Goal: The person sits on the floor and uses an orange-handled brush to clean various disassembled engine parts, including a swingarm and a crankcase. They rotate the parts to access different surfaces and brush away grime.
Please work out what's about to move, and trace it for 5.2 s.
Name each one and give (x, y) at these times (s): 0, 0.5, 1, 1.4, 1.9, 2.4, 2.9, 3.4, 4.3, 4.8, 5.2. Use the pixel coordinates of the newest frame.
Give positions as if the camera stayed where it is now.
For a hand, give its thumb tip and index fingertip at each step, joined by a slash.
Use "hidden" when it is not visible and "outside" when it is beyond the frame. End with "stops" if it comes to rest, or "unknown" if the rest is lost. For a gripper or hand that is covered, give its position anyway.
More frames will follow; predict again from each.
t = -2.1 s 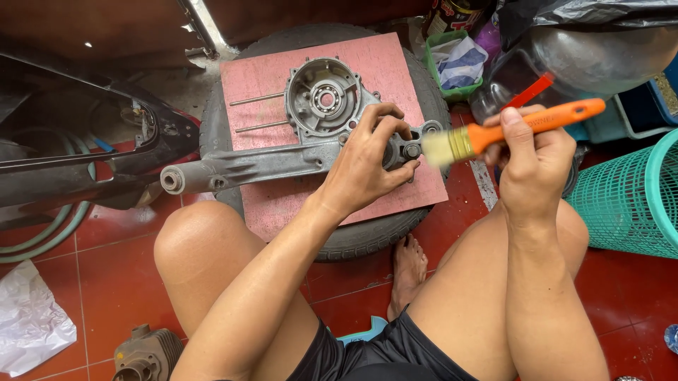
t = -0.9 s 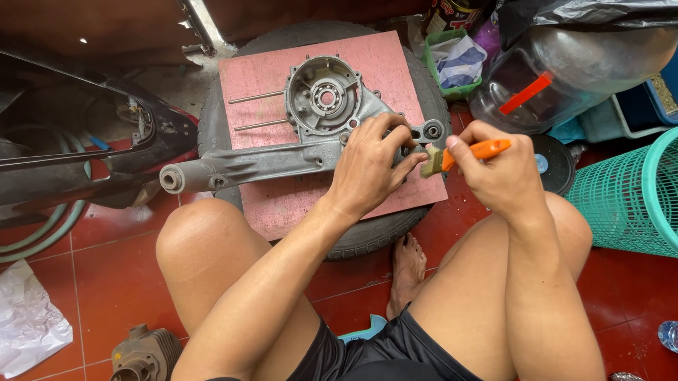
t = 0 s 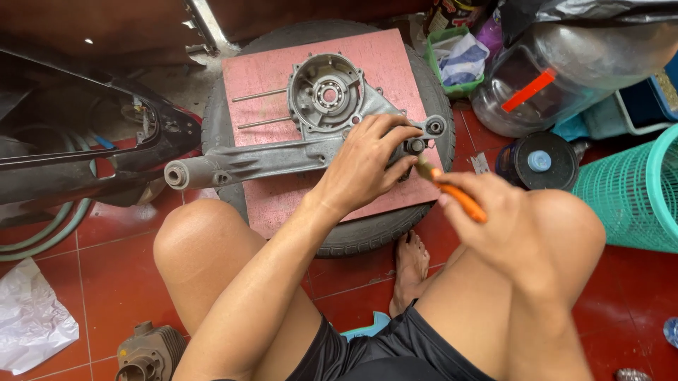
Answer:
orange-handled paintbrush: (448, 189) (426, 222) (428, 197) (437, 191) (447, 192) (406, 220) (531, 111) (458, 130) (436, 130) stops
large silver crankcase with swingarm: (321, 133) (321, 133) (321, 133) (321, 133) (321, 133) (321, 133) (321, 133) (330, 139) (333, 134) stops
left hand: (416, 158)/(420, 132) (425, 152)/(427, 134) (434, 146)/(412, 144) (435, 145)/(411, 144) (433, 147)/(411, 145) (423, 150)/(430, 137) (194, 103)/(187, 83) (198, 150)/(185, 139) (170, 139)/(218, 161) (129, 145)/(191, 142) (396, 177)/(331, 122)
right hand: (446, 197)/(440, 177) (425, 219)/(422, 214) (423, 204)/(415, 184) (434, 197)/(426, 176) (440, 187)/(435, 174) (401, 214)/(396, 215) (487, 95)/(478, 87) (411, 105)/(410, 119) (395, 98)/(391, 116) (392, 104)/(408, 116) (393, 99)/(392, 114)

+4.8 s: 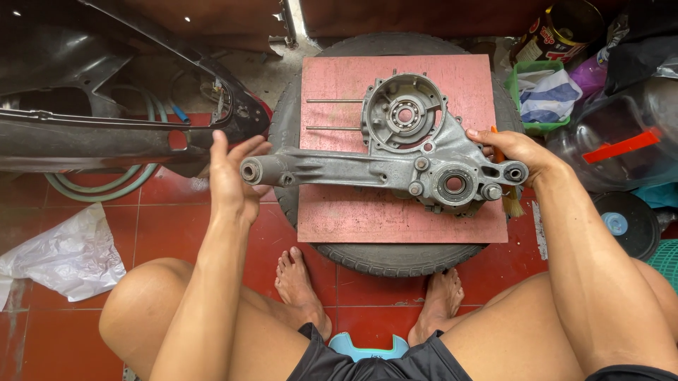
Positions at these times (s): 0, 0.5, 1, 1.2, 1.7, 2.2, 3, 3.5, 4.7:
orange-handled paintbrush: (505, 175) (506, 175) (504, 201) (512, 212) (577, 157) (475, 140) (574, 100) (487, 130) (533, 186)
large silver crankcase with swingarm: (398, 155) (399, 153) (402, 162) (403, 158) (458, 140) (393, 133) (407, 114) (398, 119) (392, 141)
left hand: (215, 132)/(266, 136) (465, 218)/(408, 146) (467, 203)/(399, 165) (452, 196)/(388, 163) (343, 117)/(342, 108) (230, 113)/(282, 126) (218, 91)/(291, 98) (324, 102)/(309, 108) (351, 119)/(346, 131)
right hand: (468, 134)/(483, 151) (471, 129)/(464, 143) (472, 159)/(468, 175) (479, 166)/(477, 183) (598, 108)/(537, 127) (461, 110)/(455, 91) (486, 65)/(515, 88) (429, 124)/(474, 103) (557, 159)/(517, 152)

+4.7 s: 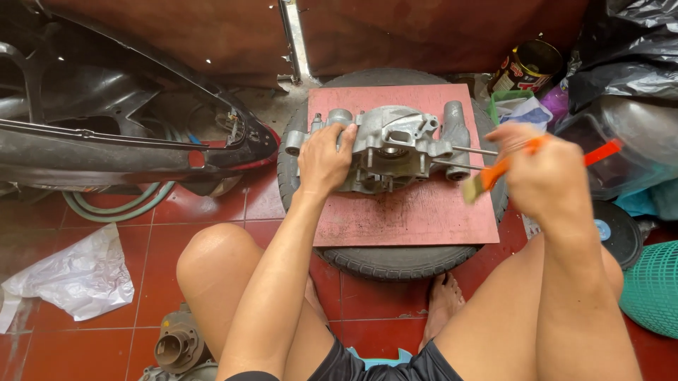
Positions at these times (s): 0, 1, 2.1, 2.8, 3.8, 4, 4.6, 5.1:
orange-handled paintbrush: (503, 167) (419, 182) (337, 188) (368, 237) (163, 351) (205, 356) (250, 332) (254, 327)
left hand: (352, 127)/(347, 141) (355, 123)/(351, 124) (340, 131)/(355, 118) (336, 124)/(346, 116) outside outside outside outside
right hand: (517, 142)/(488, 143) (412, 182)/(413, 188) (335, 210)/(330, 202) (366, 221)/(364, 215) (122, 329)/(137, 347) (167, 361)/(186, 363) (222, 341)/(229, 333) (229, 339)/(234, 337)

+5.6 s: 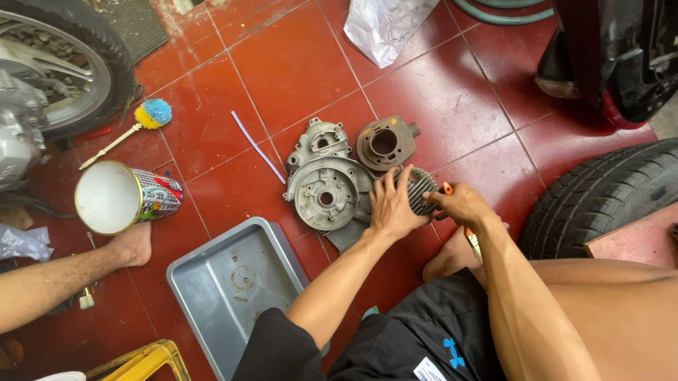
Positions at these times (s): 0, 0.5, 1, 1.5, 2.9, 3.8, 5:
orange-handled paintbrush: (462, 220) (467, 224) (464, 222) (460, 222) (619, 238) outside outside
round silver crankcase half: (328, 185) (328, 185) (328, 185) (336, 185) (463, 137) outside outside
left hand: (427, 220)/(410, 166) (434, 214)/(427, 167) (415, 190)/(410, 172) (313, 192)/(290, 194) (385, 141)/(350, 142) outside outside
right hand: (422, 196)/(433, 202) (438, 204)/(438, 203) (436, 203)/(434, 204) (431, 202)/(429, 199) (558, 205)/(565, 209) outside outside

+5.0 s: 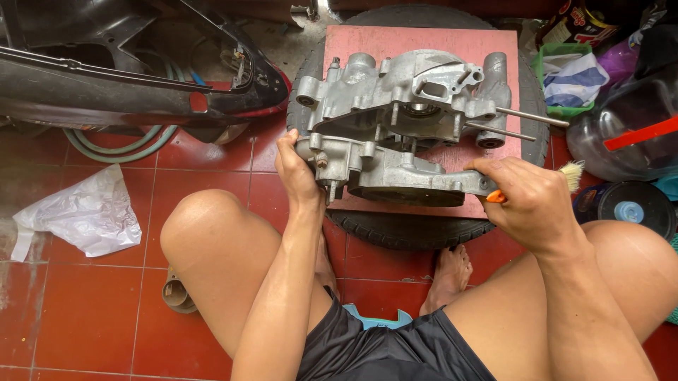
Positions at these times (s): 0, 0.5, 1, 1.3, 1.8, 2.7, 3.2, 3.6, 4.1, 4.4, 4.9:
orange-handled paintbrush: (530, 187) (552, 197) (476, 204) (375, 236) (335, 225) (469, 141) (491, 145) (489, 156) (460, 183) (467, 190) (357, 245)
round silver crankcase half: (394, 173) (402, 173) (398, 169) (394, 171) (392, 172) (388, 167) (408, 164) (414, 166) (410, 181) (398, 174) (394, 168)
left hand: (290, 134)/(300, 145) (306, 137)/(310, 160) (320, 137)/(324, 163) (304, 139)/(319, 159) (310, 142)/(326, 158) (332, 140)/(334, 144) (369, 148)/(362, 141) (371, 143)/(369, 141) (375, 146)/(373, 143) (376, 153)/(376, 146) (367, 145)/(369, 131)
right hand: (500, 190)/(475, 165) (496, 191)/(500, 165) (528, 236)/(488, 205) (373, 240)/(384, 243) (335, 238)/(335, 228) (456, 134)/(473, 125) (471, 145)/(479, 135) (470, 159)/(476, 151) (440, 186)/(455, 175) (444, 187)/(466, 184) (351, 252)/(346, 247)

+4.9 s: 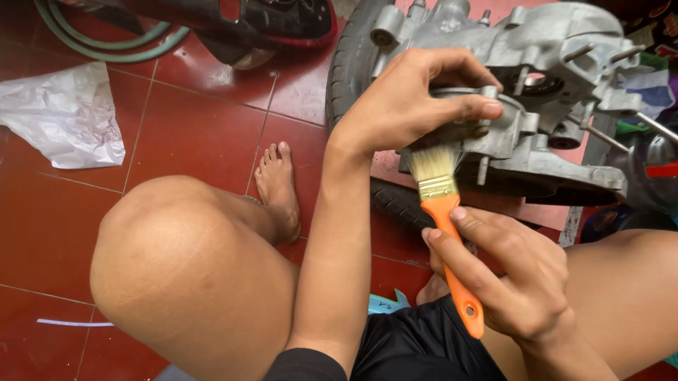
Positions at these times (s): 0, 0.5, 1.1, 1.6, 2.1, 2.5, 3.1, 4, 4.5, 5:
orange-handled paintbrush: (449, 235) (434, 216) (390, 215) (432, 244) (451, 234) (481, 257) (565, 245) (594, 233) (479, 251) (626, 241)
round silver crankcase half: (514, 150) (484, 159) (494, 151) (518, 158) (542, 164) (550, 169) (555, 173) (552, 174) (547, 175) (544, 174)
left hand: (498, 112)/(496, 95) (490, 123)/(483, 107) (493, 120)/(486, 106) (499, 123)/(493, 112) (504, 120)/(495, 111) (503, 125)/(496, 114) (534, 120)/(489, 124) (504, 97)/(456, 123) (500, 95)/(453, 123) (496, 97)/(451, 124)
right hand: (437, 242)/(434, 234) (400, 250)/(401, 229) (371, 218)/(367, 219) (413, 244)/(412, 247) (434, 228)/(428, 231) (472, 248)/(466, 254) (551, 237)/(561, 237) (586, 216)/(587, 219) (467, 238)/(487, 249) (611, 226)/(610, 228)

